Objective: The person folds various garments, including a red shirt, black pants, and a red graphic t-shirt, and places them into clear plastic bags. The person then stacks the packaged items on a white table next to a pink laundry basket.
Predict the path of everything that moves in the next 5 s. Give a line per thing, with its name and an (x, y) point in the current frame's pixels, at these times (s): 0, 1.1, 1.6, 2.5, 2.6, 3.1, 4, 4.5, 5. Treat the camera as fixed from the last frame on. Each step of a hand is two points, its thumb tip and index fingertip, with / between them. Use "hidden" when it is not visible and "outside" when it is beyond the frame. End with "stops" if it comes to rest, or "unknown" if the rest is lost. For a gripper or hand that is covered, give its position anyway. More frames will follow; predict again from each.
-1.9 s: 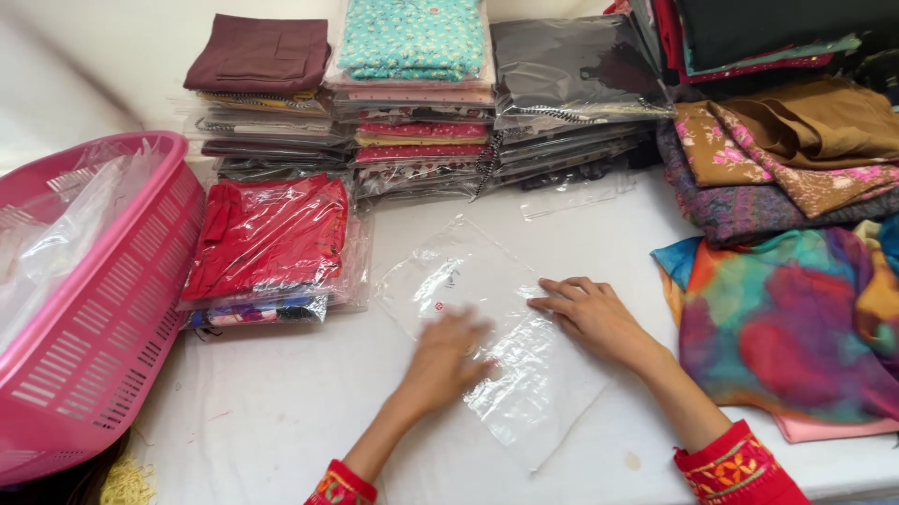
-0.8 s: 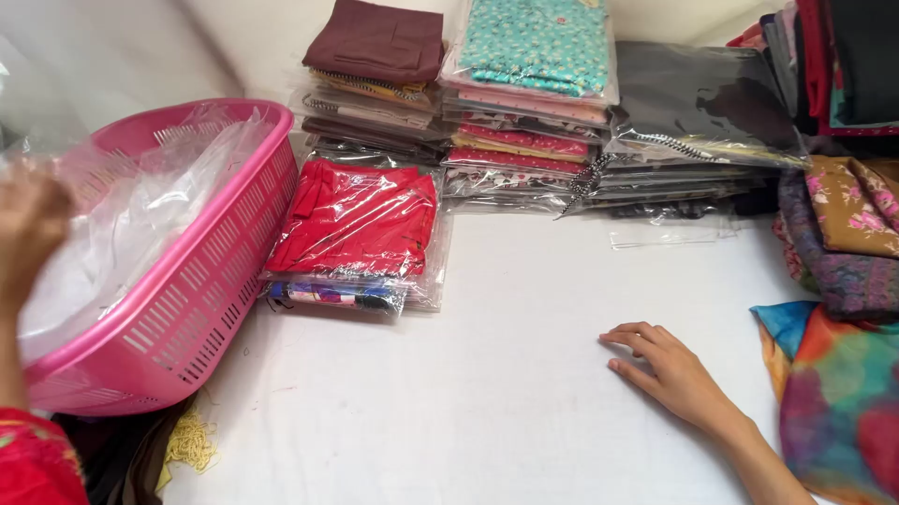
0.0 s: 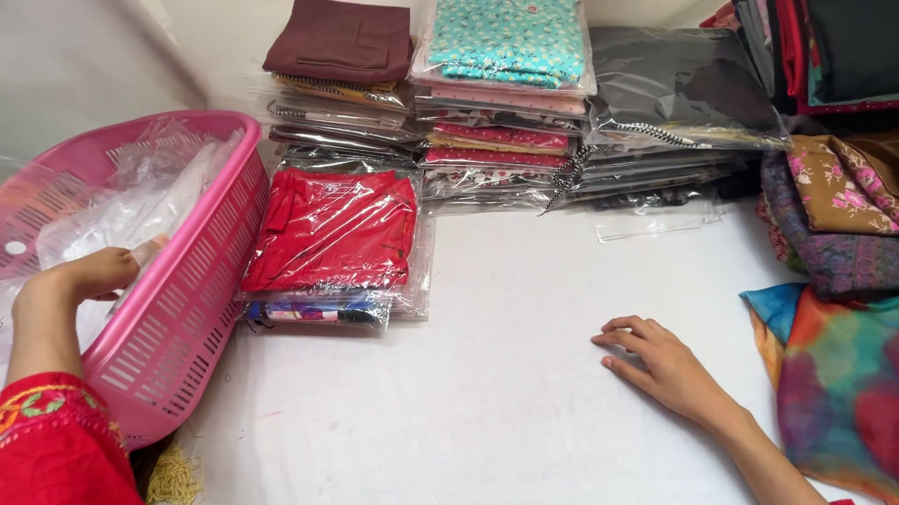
large clear plastic bag with round sticker: hidden (92, 222) (40, 196) (514, 278) (541, 311) (532, 320) (620, 185) (565, 366) (538, 392)
left hand: (158, 244)/(133, 265) (94, 234)/(95, 240) outside (558, 361)/(581, 317) (582, 396)/(621, 355) (571, 410)/(559, 358) (641, 376)/(712, 341) (582, 454)/(578, 397) (610, 341)/(608, 309)
right hand: (607, 363)/(595, 341) (610, 362)/(595, 337) (608, 356)/(594, 331) (676, 300)/(628, 277) (663, 302)/(658, 263) (656, 348)/(636, 317) (830, 407)/(826, 347) (649, 423)/(639, 359) (750, 250)/(759, 210)

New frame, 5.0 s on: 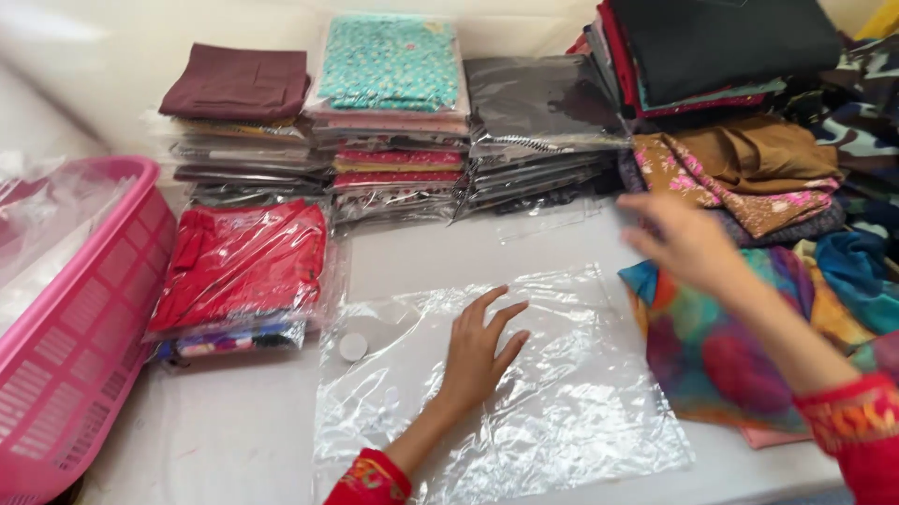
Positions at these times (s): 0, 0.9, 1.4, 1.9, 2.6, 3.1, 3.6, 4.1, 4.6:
large clear plastic bag with round sticker: (499, 393) (499, 393) (499, 393) (499, 393) (499, 393) (499, 393) (499, 393) (479, 399) (481, 391)
folded black garment: (723, 42) (712, 15) (710, 5) outside (540, 353) (508, 354) (487, 348) (529, 286) (753, 355)
left hand: (522, 338)/(517, 309) (518, 337)/(525, 324) (516, 344)/(517, 320) (523, 345)/(518, 325) (498, 429)/(493, 412) (447, 385)/(407, 366) (420, 396)/(387, 376) (521, 394)/(510, 360) (511, 368)/(522, 350)
right hand: (626, 240)/(628, 206) (716, 82)/(710, 54) (744, 59)/(725, 21) outside (487, 314)/(469, 274) (495, 308)/(493, 286) (452, 311)/(458, 286) (533, 268)/(535, 229) (775, 337)/(754, 278)

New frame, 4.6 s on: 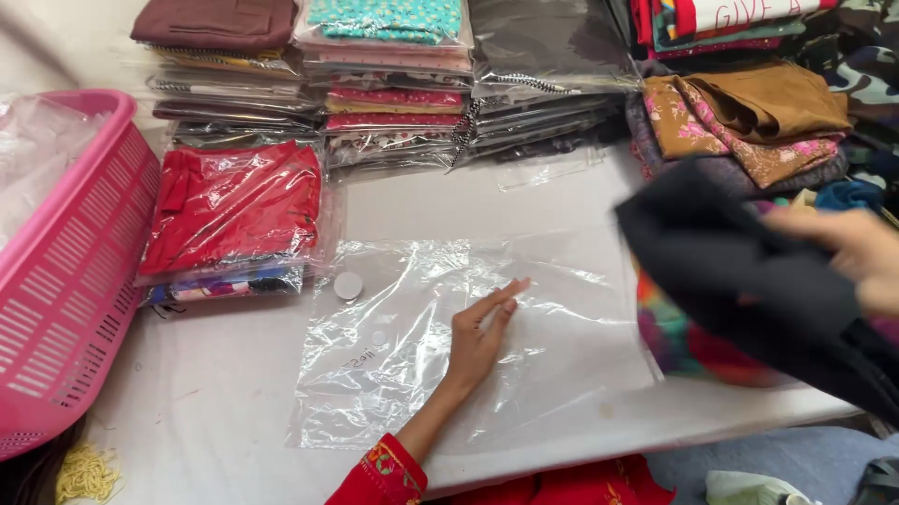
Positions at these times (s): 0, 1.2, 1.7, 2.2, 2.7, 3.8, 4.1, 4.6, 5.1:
large clear plastic bag with round sticker: (475, 341) (447, 337) (450, 335) (449, 335) (448, 317) (470, 315) (470, 320) (485, 332) (484, 332)
folded black garment: (751, 288) (552, 327) (550, 328) (551, 325) (539, 317) (501, 317) (503, 317) (521, 327) (467, 320)
left hand: (518, 305)/(528, 289) (557, 330)/(567, 308) (560, 337)/(566, 310) (553, 331)/(562, 306) (571, 349)/(549, 282) (604, 416)/(602, 337) (607, 386)/(619, 341) (604, 449)/(604, 376) (535, 445)/(522, 371)
right hand: (768, 277)/(753, 221) (515, 368)/(483, 321) (462, 313)/(449, 265) (582, 297)/(554, 269) (530, 357)/(499, 314) (471, 343)/(446, 298) (484, 310)/(470, 288) (464, 348)/(438, 291) (403, 332)/(390, 282)

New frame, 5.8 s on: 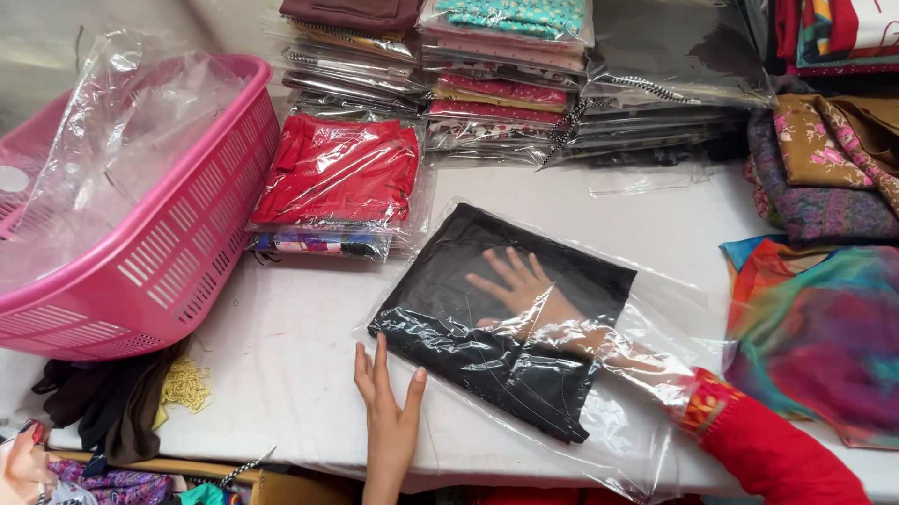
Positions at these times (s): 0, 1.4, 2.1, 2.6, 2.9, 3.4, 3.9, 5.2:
large clear plastic bag with round sticker: (541, 344) (579, 337) (580, 340) (591, 322) (566, 343) (565, 347) (585, 310) (575, 205)
folded black garment: (503, 317) (559, 280) (561, 281) (565, 284) (554, 289) (553, 293) (586, 301) (575, 205)
left hand: (418, 368)/(381, 333) (516, 309)/(501, 264) (479, 383)/(441, 341) (436, 357)/(396, 307) (445, 414)/(403, 366) (455, 401)/(412, 350) (395, 330)/(274, 277) (412, 192)/(409, 164)
right hand: (480, 328)/(470, 275) (574, 378)/(603, 313) (687, 329)/(674, 298) (711, 335)/(689, 273) (685, 390)/(681, 341) (672, 381)/(664, 399) (784, 319)/(779, 305) (784, 147)/(794, 138)

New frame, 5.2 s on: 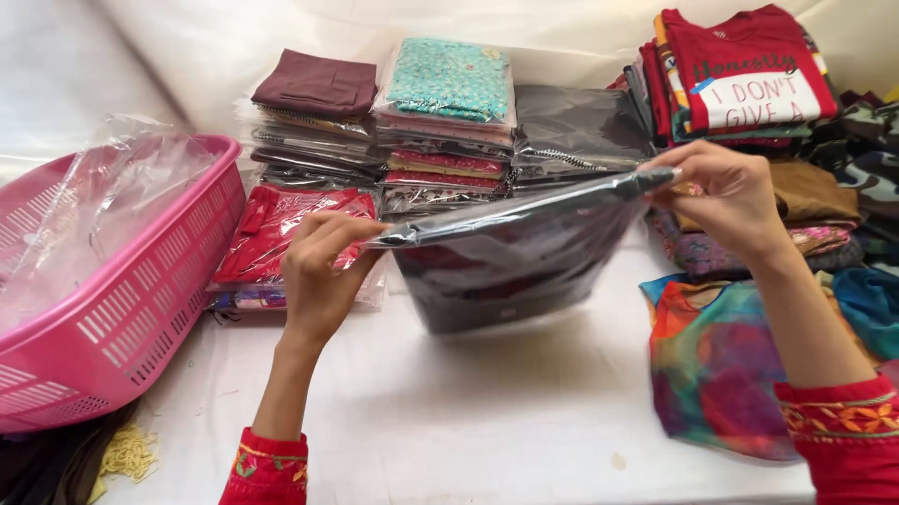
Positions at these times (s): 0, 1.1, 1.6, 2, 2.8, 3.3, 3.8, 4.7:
large clear plastic bag with round sticker: (513, 252) (499, 324) (501, 323) (509, 328) (509, 337) (509, 329) (518, 334) (331, 174)
folded black garment: (513, 252) (499, 324) (501, 323) (509, 328) (509, 337) (509, 329) (518, 334) (331, 174)
left hand: (385, 247)/(382, 223) (421, 388)/(401, 356) (424, 377)/(399, 356) (423, 382)/(398, 355) (431, 373)/(400, 335) (433, 378)/(411, 327) (436, 358)/(418, 349) (239, 198)/(192, 159)
right hand: (653, 207)/(657, 201) (591, 338)/(584, 318) (585, 329)/(586, 325) (603, 349)/(605, 344) (592, 349)/(621, 364) (603, 357)/(600, 345) (598, 343)/(603, 322) (452, 166)/(470, 133)

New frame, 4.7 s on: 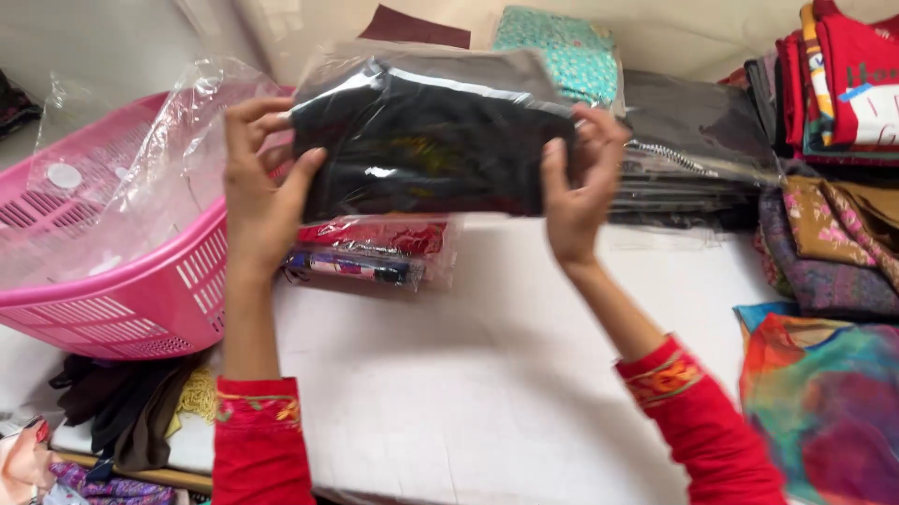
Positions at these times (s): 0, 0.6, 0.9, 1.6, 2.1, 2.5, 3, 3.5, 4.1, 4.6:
large clear plastic bag with round sticker: (435, 140) (378, 206) (377, 211) (377, 213) (374, 209) (396, 210) stops
folded black garment: (435, 140) (378, 206) (377, 211) (377, 213) (374, 209) (396, 210) stops
crinkled clear plastic bag: (183, 140) (183, 140) (183, 140) (183, 140) (183, 140) (183, 140) (183, 140) (183, 140) (242, 77) (560, 271)
left hand: (322, 153)/(282, 104) (362, 195)/(353, 174) (373, 169)/(353, 139) (374, 177)/(357, 152) (374, 177)/(357, 153) (375, 160)/(338, 131) (579, 401)/(576, 330) (297, 135)/(247, 89) (323, 106)/(302, 81) (639, 335)/(648, 306)
right hand: (551, 144)/(581, 108) (435, 246)/(468, 213) (430, 226)/(454, 181) (412, 215)/(416, 179) (411, 214)/(415, 180) (448, 194)/(441, 176) (608, 293)/(613, 256) (604, 327)/(620, 288) (604, 328)/(619, 291) (666, 283)/(687, 251)

